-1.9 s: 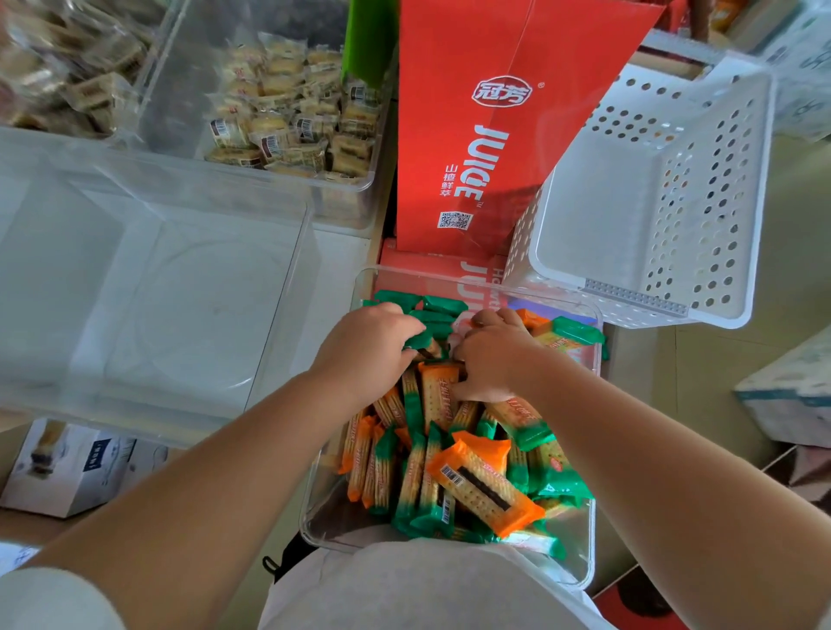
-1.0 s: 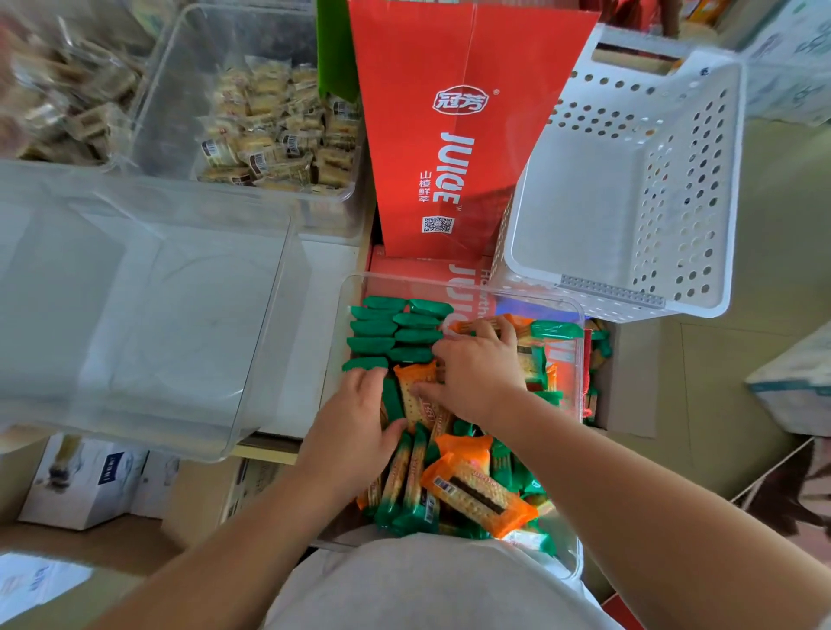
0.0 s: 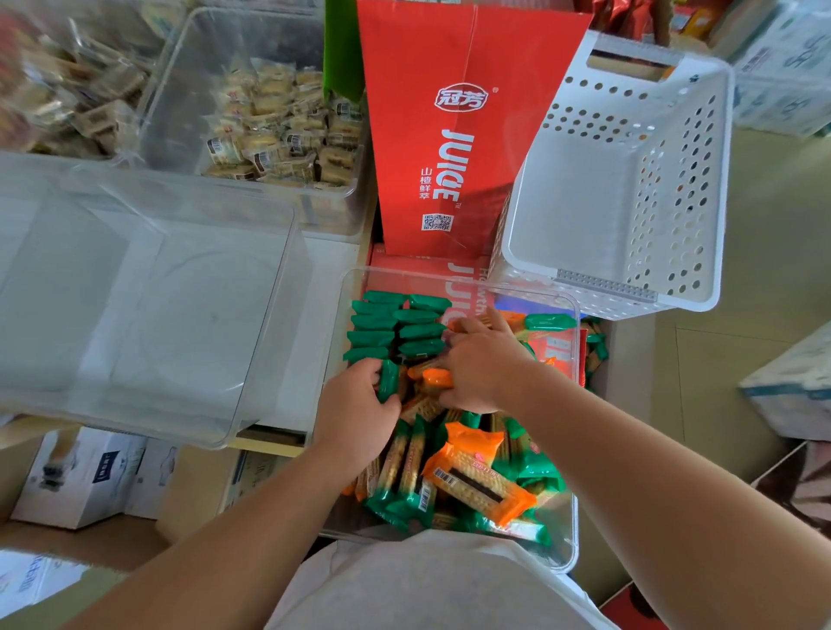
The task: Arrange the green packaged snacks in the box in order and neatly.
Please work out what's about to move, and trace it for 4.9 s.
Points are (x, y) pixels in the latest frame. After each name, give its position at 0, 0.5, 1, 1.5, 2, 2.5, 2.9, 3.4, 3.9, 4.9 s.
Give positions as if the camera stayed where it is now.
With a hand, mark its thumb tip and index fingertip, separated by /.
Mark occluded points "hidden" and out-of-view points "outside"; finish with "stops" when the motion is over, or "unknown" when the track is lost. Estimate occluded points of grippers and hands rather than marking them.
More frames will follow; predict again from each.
green cracker packet: (387, 381) (416, 375) (401, 367) (350, 353) (357, 358) (360, 364) (381, 363) (424, 372) (406, 369) (363, 346)
left hand: (400, 394)/(400, 373) (399, 370)/(421, 346) (397, 371)/(400, 345) (349, 361)/(346, 332) (352, 370)/(350, 341) (352, 373)/(353, 341) (376, 370)/(379, 340) (422, 369)/(424, 353) (398, 368)/(409, 349) (344, 354)/(338, 320)
right hand: (433, 395)/(445, 365) (473, 416)/(482, 395) (469, 392)/(473, 354) (401, 438)/(406, 389) (397, 406)/(413, 384) (389, 404)/(410, 362) (392, 418)/(405, 371) (415, 430)/(421, 387) (413, 457)/(441, 401) (397, 431)/(363, 382)

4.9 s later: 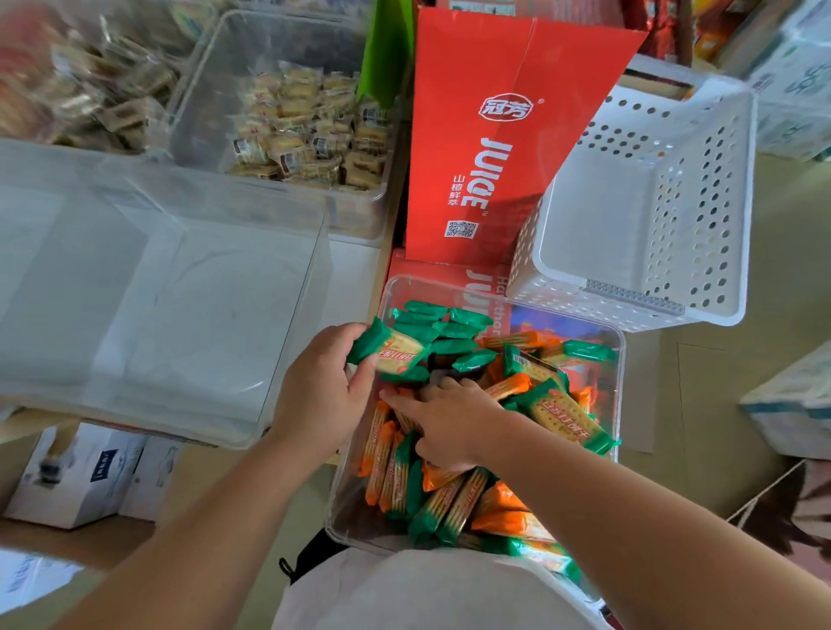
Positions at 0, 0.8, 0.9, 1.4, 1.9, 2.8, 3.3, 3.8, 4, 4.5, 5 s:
green cracker packet: (392, 349) (403, 337) (404, 333) (411, 327) (410, 329) (388, 400) (418, 380) (410, 389) (399, 405) stops
bunch of orange cracker packets: (383, 448) (383, 448) (382, 445) (379, 443) (381, 456) (405, 472) (416, 469) (539, 362) (485, 347) (460, 326) (464, 339)
bunch of green cracker packets: (449, 507) (449, 507) (449, 507) (449, 507) (449, 507) (449, 507) (449, 507) (449, 507) (449, 507) (449, 507) (432, 485)
left hand: (374, 356)/(367, 322) (373, 339)/(370, 311) (372, 335)/(370, 306) (380, 328)/(379, 300) (382, 326)/(381, 297) (378, 405)/(393, 386) (370, 391)/(379, 396) (404, 391)/(403, 380) (400, 376)/(389, 341) (415, 337)/(416, 291) (379, 404)/(376, 371)
right hand: (419, 436)/(385, 386) (389, 440)/(400, 395) (386, 431)/(400, 392) (359, 448)/(379, 397) (378, 476)/(382, 426) (425, 507)/(404, 468) (436, 498)/(421, 457) (547, 382)/(576, 345) (490, 352)/(511, 324) (480, 326)/(486, 288) (442, 477)/(416, 437)

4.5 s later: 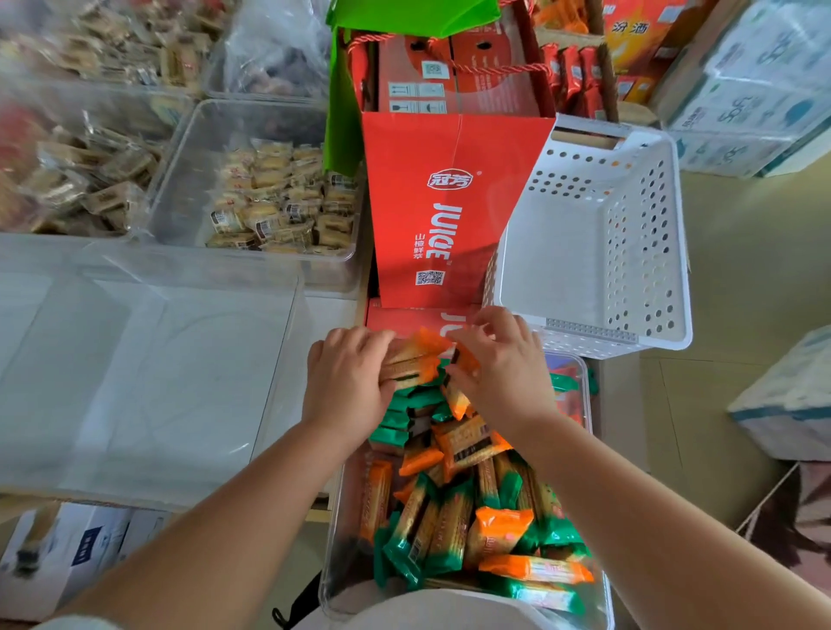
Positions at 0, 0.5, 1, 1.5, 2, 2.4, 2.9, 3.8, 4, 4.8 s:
bunch of green cracker packets: (431, 527) (417, 535) (398, 559) (398, 519) (403, 448) (358, 465) (280, 477) (259, 442) (268, 445) (283, 455)
green cracker packet: hidden hidden hidden hidden (367, 548) (367, 548) (375, 552) (242, 444) (257, 446) (275, 456)
orange cracker packet: (375, 499) (375, 499) (375, 499) (375, 499) (375, 499) (375, 499) (375, 499) (375, 499) (375, 499) (396, 512)
left hand: (392, 386)/(389, 342) (362, 457)/(356, 424) (354, 477)/(351, 433) (343, 468)/(343, 434) (394, 480)/(378, 420) (361, 446)/(361, 422) (302, 462)/(290, 431) (283, 437)/(277, 401) (290, 446)/(282, 408) (308, 464)/(296, 417)
right hand: (451, 371)/(453, 334) (428, 525)/(400, 486) (420, 559)/(362, 522) (409, 525)/(375, 485) (415, 453)/(412, 410) (368, 411)/(362, 405) (399, 546)/(371, 519) (377, 492)/(378, 509) (365, 502)/(365, 495) (377, 537)/(383, 505)

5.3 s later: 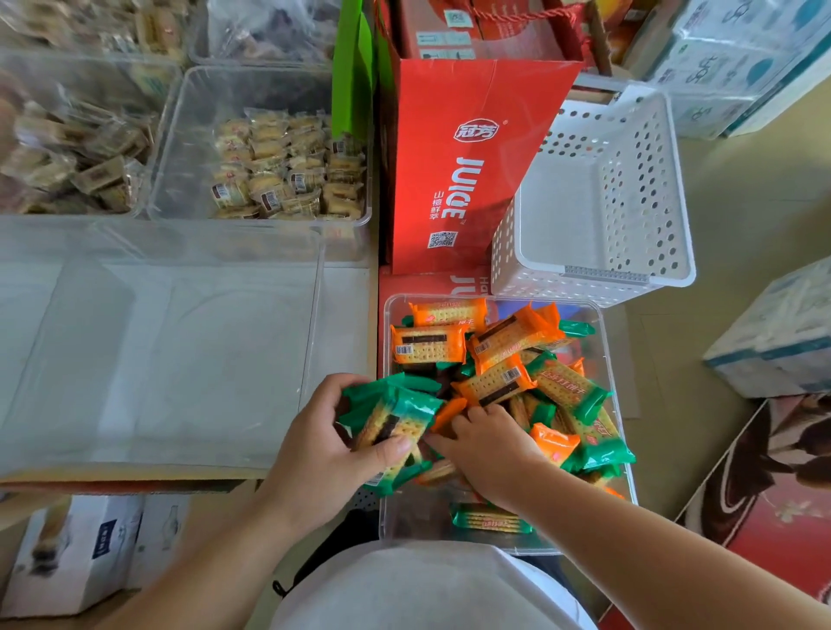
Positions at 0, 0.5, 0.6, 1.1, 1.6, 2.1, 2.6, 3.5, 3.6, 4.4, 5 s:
bunch of green cracker packets: (392, 429) (441, 455) (442, 449) (441, 428) (433, 426) (427, 429) (411, 427) stops
green cracker packet: (400, 435) (453, 467) (453, 461) hidden hidden hidden hidden hidden hidden hidden hidden
green cracker packet: hidden hidden (446, 468) (446, 468) (446, 468) (446, 468) (446, 468) (441, 480) (440, 480) (417, 496) (417, 454)
left hand: (410, 443)/(383, 391) (452, 474)/(442, 420) (446, 471)/(434, 418) (425, 433)/(424, 398) (410, 431)/(404, 406) (399, 447)/(389, 400) (402, 454)/(396, 412) (411, 427)/(392, 414) (411, 428)/(393, 417) (401, 425)/(406, 393) (405, 446)/(371, 386)
right hand: (456, 457)/(425, 422) (478, 427)/(453, 367) (499, 408)/(477, 362) (524, 404)/(499, 377) (443, 435)/(459, 423) (441, 431)/(450, 410) (422, 461)/(428, 443) (466, 466)/(463, 460) (453, 499)/(463, 473) (427, 507)/(432, 479) (421, 461)/(435, 446)

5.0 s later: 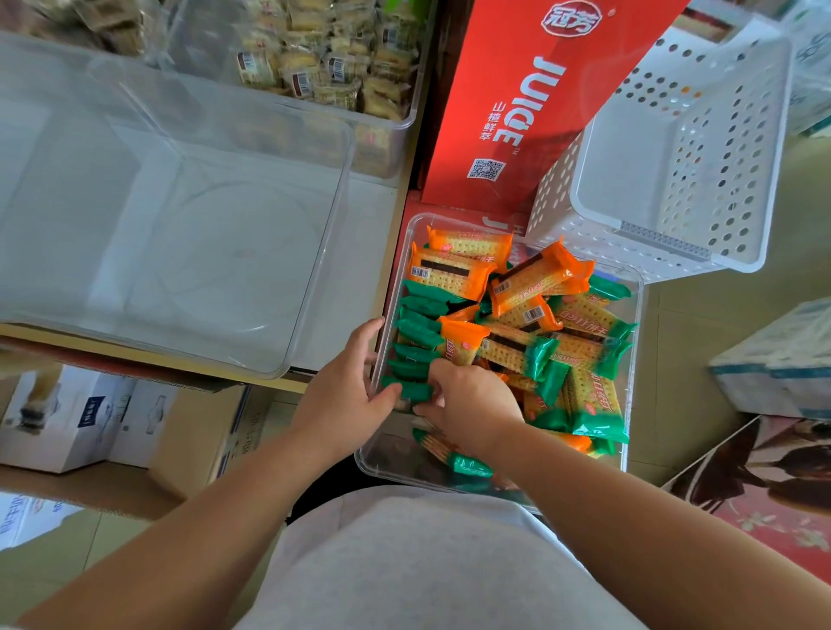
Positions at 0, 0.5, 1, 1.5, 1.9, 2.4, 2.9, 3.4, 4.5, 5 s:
green cracker packet: (451, 455) (430, 447) (404, 418) (426, 417) hidden hidden hidden hidden hidden hidden
green cracker packet: (517, 349) (517, 349) (517, 349) (517, 349) (528, 362) (508, 362) (419, 429) hidden hidden hidden
green cracker packet: (595, 404) (595, 404) (595, 404) (593, 401) (587, 398) (675, 394) (491, 404) (447, 442) (418, 408) (407, 425)
left hand: (404, 380)/(379, 311) (404, 382)/(389, 343) (405, 376)/(394, 359) (423, 375)/(402, 340) (519, 369)/(542, 328) (511, 375)/(518, 346) (403, 420)/(394, 415) (401, 414)/(407, 393) (383, 388)/(385, 350) (385, 386)/(386, 353)
right hand: (416, 399)/(433, 387) (439, 458)/(450, 428) (411, 408)/(423, 400) (566, 418)/(591, 404) (588, 440)/(586, 400) (698, 396)/(684, 372) (487, 408)/(476, 383) (454, 444)/(435, 423) (401, 404)/(423, 378) (417, 363)/(433, 352)

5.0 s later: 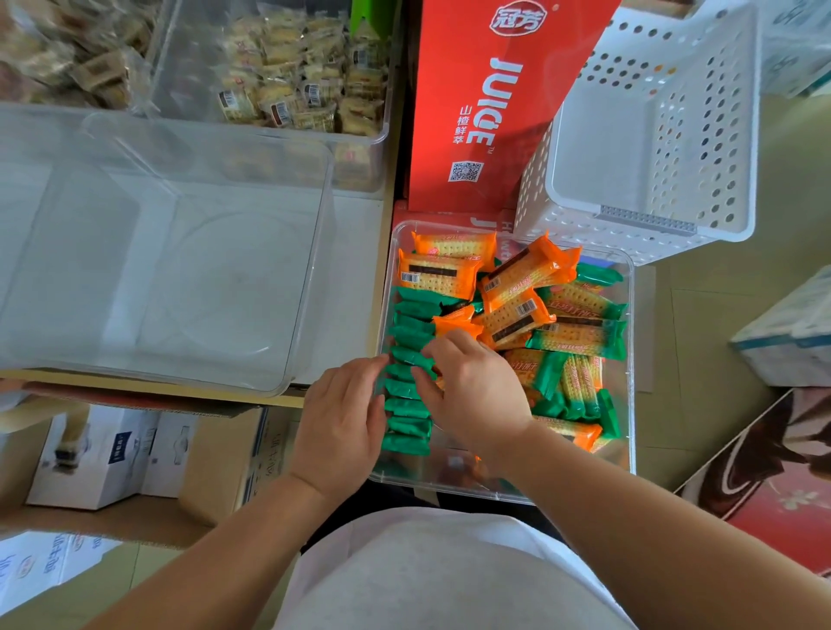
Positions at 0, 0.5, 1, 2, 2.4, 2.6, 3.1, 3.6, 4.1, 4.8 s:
pair of orange cracker packets: (457, 327) (457, 327) (451, 352) (509, 336) (440, 368) (434, 360) (438, 335) (437, 340) (424, 347) (417, 349)
left hand: (383, 393)/(382, 361) (381, 393)/(381, 360) (384, 391)/(381, 353) (492, 375)/(485, 333) (422, 358)/(419, 312) (437, 370)/(434, 336) (408, 379)/(400, 340) (399, 395)/(389, 374) (411, 388)/(412, 337) (401, 424)/(422, 395)
right hand: (413, 367)/(428, 355) (393, 389)/(391, 338) (451, 363)/(444, 304) (519, 361)/(513, 306) (437, 389)/(434, 344) (424, 392)/(420, 335) (433, 337)/(450, 297) (444, 326)/(454, 311) (418, 344)/(437, 324) (517, 274)/(540, 261)

